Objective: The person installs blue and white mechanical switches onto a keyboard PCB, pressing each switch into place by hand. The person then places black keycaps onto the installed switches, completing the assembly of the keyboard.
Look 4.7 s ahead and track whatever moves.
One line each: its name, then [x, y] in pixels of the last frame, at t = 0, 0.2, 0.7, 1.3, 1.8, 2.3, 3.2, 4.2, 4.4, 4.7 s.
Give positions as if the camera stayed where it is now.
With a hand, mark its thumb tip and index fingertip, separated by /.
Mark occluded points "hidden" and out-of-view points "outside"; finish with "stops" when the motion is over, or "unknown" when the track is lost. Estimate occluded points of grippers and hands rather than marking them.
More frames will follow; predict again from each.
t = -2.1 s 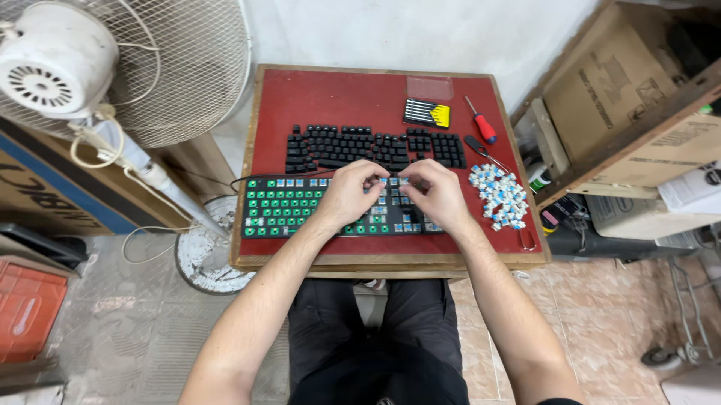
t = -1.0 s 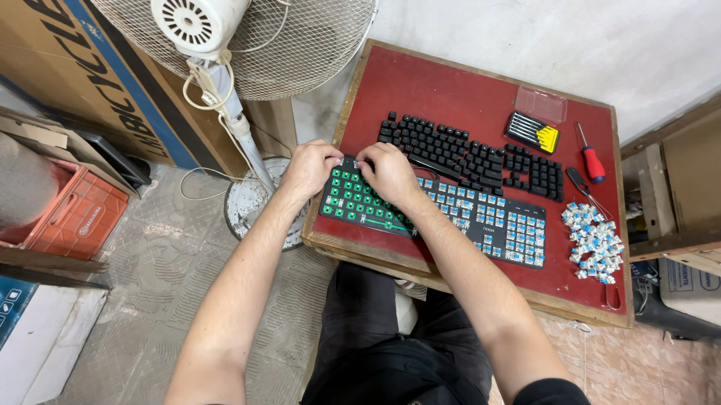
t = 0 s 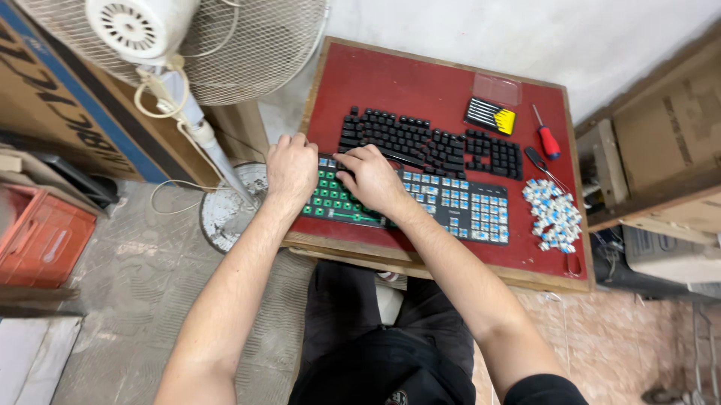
blue and white switch: hidden hidden hidden [528, 224] [420, 206] [407, 213] [403, 214] hidden hidden hidden
blue and white switch: hidden hidden [552, 247] [543, 241] [441, 212] [424, 217] [425, 217] hidden hidden hidden
left hand: [315, 154]/[311, 154] [389, 173]/[394, 166] [528, 239]/[530, 230] [525, 229]/[537, 222] [412, 210]/[424, 202] [402, 215]/[410, 211] [402, 213]/[404, 211] [402, 213]/[398, 211] [431, 215]/[431, 211] [510, 233]/[514, 224]
right hand: [339, 173]/[335, 159] [399, 193]/[393, 184] [555, 246]/[557, 237] [543, 246]/[543, 240] [445, 216]/[443, 209] [427, 218]/[428, 215] [426, 218]/[430, 217] [424, 215]/[426, 214] [442, 221]/[441, 216] [530, 239]/[530, 230]

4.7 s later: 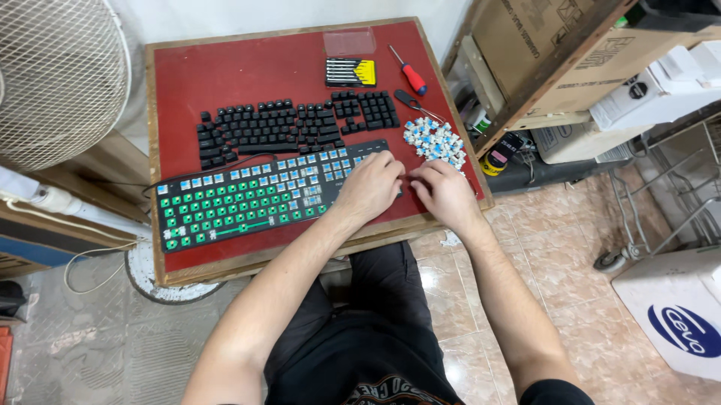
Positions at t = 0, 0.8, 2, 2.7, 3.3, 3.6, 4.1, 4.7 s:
blue and white switch: hidden [404, 172] [307, 212] [307, 213] hidden hidden hidden hidden
blue and white switch: hidden [415, 181] [315, 210] [315, 211] hidden hidden hidden hidden
blue and white switch: hidden hidden hidden hidden hidden hidden [462, 178] [369, 175]
left hand: [399, 185]/[397, 175] [401, 182]/[404, 170] [304, 216]/[306, 207] [310, 213]/[303, 216] [344, 201]/[340, 196] [423, 187]/[422, 177] [455, 184]/[452, 175] [340, 181]/[344, 169]
right hand: [415, 184]/[412, 175] [418, 182]/[413, 177] [319, 210]/[316, 205] [317, 211]/[320, 207] [356, 200]/[352, 191] [447, 179]/[448, 171] [462, 181]/[464, 173] [373, 177]/[364, 167]

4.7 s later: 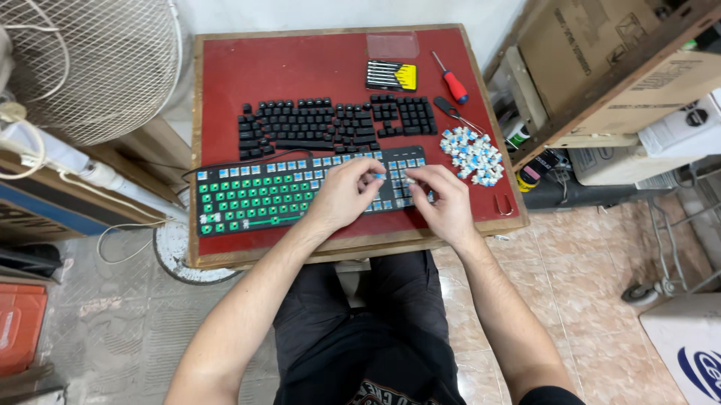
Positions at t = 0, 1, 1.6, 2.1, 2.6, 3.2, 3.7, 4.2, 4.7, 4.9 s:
blue and white switch: [379, 177] [312, 216] [315, 216] [316, 217] [315, 216] [315, 214] [314, 214] [314, 214] hidden hidden
blue and white switch: [409, 181] [324, 215] [321, 215] [325, 214] [323, 215] [321, 215] hidden hidden hidden hidden
left hand: [378, 184]/[384, 172] [310, 220]/[313, 212] [311, 220]/[313, 213] [311, 221]/[313, 214] [312, 220]/[312, 215] [314, 220]/[311, 216] [315, 218]/[312, 215] stops
right hand: [412, 184]/[405, 172] [328, 215]/[328, 211] [326, 219]/[323, 215] [330, 216]/[320, 208] [328, 214]/[325, 213] [329, 214]/[322, 210] [326, 212]/[315, 207] [328, 217]/[322, 217] [326, 211]/[321, 206] [329, 211]/[323, 208]

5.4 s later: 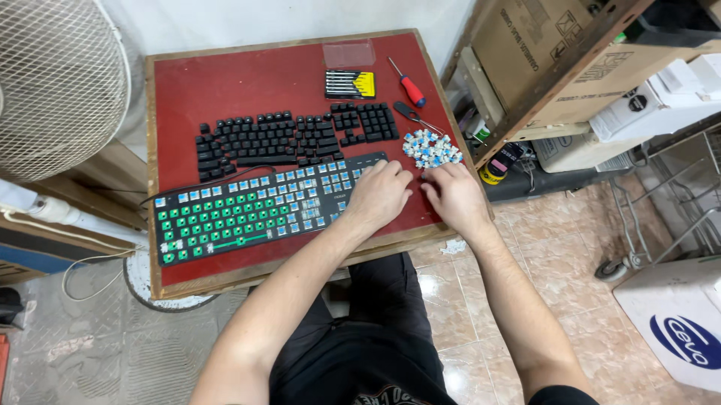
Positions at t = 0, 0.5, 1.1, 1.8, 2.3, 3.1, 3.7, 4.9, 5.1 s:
blue and white switch: hidden [420, 177] [292, 192] [267, 210] hidden hidden hidden hidden hidden
blue and white switch: hidden [431, 178] [312, 195] [273, 211] [273, 210] hidden hidden hidden hidden
left hand: [408, 195]/[405, 183] [418, 185]/[420, 176] [288, 195]/[295, 187] [266, 215]/[267, 208] [273, 213]/[272, 212] [273, 215]/[271, 213] [273, 216]/[273, 211] [420, 167]/[420, 159] [414, 170]/[417, 160]
right hand: [425, 186]/[427, 177] [430, 184]/[426, 172] [318, 195]/[313, 190] [279, 215]/[275, 210] [276, 211]/[274, 206] [284, 208]/[278, 213] [282, 213]/[278, 215] [435, 165]/[435, 157] [435, 166]/[434, 159]

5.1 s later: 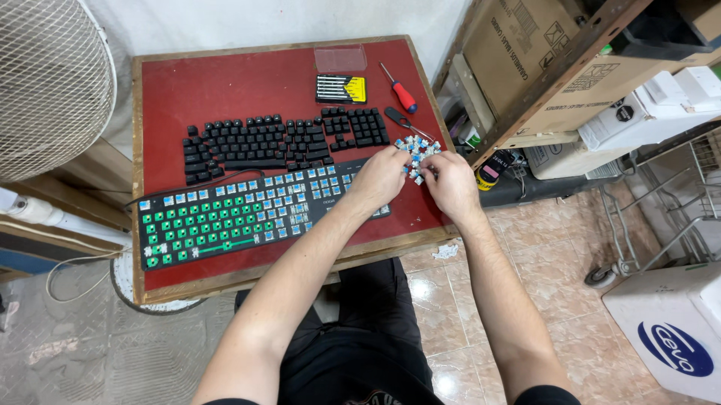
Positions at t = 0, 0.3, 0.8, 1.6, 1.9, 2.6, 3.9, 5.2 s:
blue and white switch: [408, 164] [371, 176] [306, 192] [245, 217] [250, 222] hidden hidden hidden
blue and white switch: [419, 178] [410, 173] [387, 175] [258, 224] [258, 224] hidden hidden hidden
left hand: [404, 176]/[407, 165] [367, 181]/[376, 172] [302, 196]/[310, 187] [235, 222]/[246, 211] [244, 225]/[251, 217] [254, 228]/[253, 226] [358, 205]/[355, 199] [353, 192]/[361, 181]
right hand: [425, 172]/[424, 165] [418, 172]/[415, 169] [390, 179]/[385, 169] [267, 225]/[260, 226] [263, 226]/[256, 224] [267, 225]/[256, 219] [371, 204]/[365, 193] [373, 196]/[367, 187]

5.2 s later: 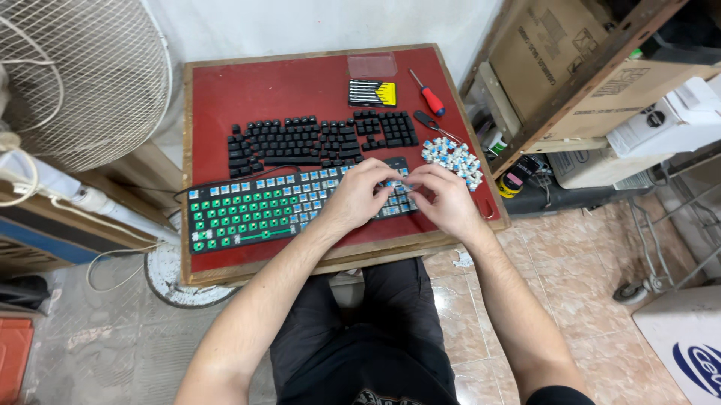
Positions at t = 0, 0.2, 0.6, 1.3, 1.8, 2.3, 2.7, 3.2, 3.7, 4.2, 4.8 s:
blue and white switch: [392, 183] [351, 188] [277, 211] [277, 209] hidden hidden hidden hidden hidden hidden hidden
blue and white switch: [407, 186] [360, 195] [290, 214] [285, 209] hidden hidden hidden hidden hidden hidden hidden
blue and white switch: hidden hidden hidden hidden hidden hidden hidden hidden hidden [349, 182] [268, 200]
blue and white switch: hidden hidden hidden hidden hidden hidden hidden hidden hidden [413, 183] [292, 197]
left hand: [390, 188]/[399, 178] [349, 191]/[356, 182] [274, 213]/[279, 206] [278, 213]/[277, 209] [279, 216]/[279, 212] [279, 218]/[274, 217] [283, 214]/[274, 217] [425, 187]/[422, 180] [445, 176]/[440, 176] [346, 187]/[354, 178] [269, 204]/[273, 198]
right hand: [409, 192]/[405, 183] [366, 197]/[359, 189] [294, 215]/[289, 211] [291, 207]/[290, 205] [288, 205]/[293, 208] [283, 202]/[286, 207] [365, 194]/[365, 189] [442, 188]/[453, 168] [440, 186]/[448, 173] [409, 185]/[413, 176] [295, 199]/[291, 196]

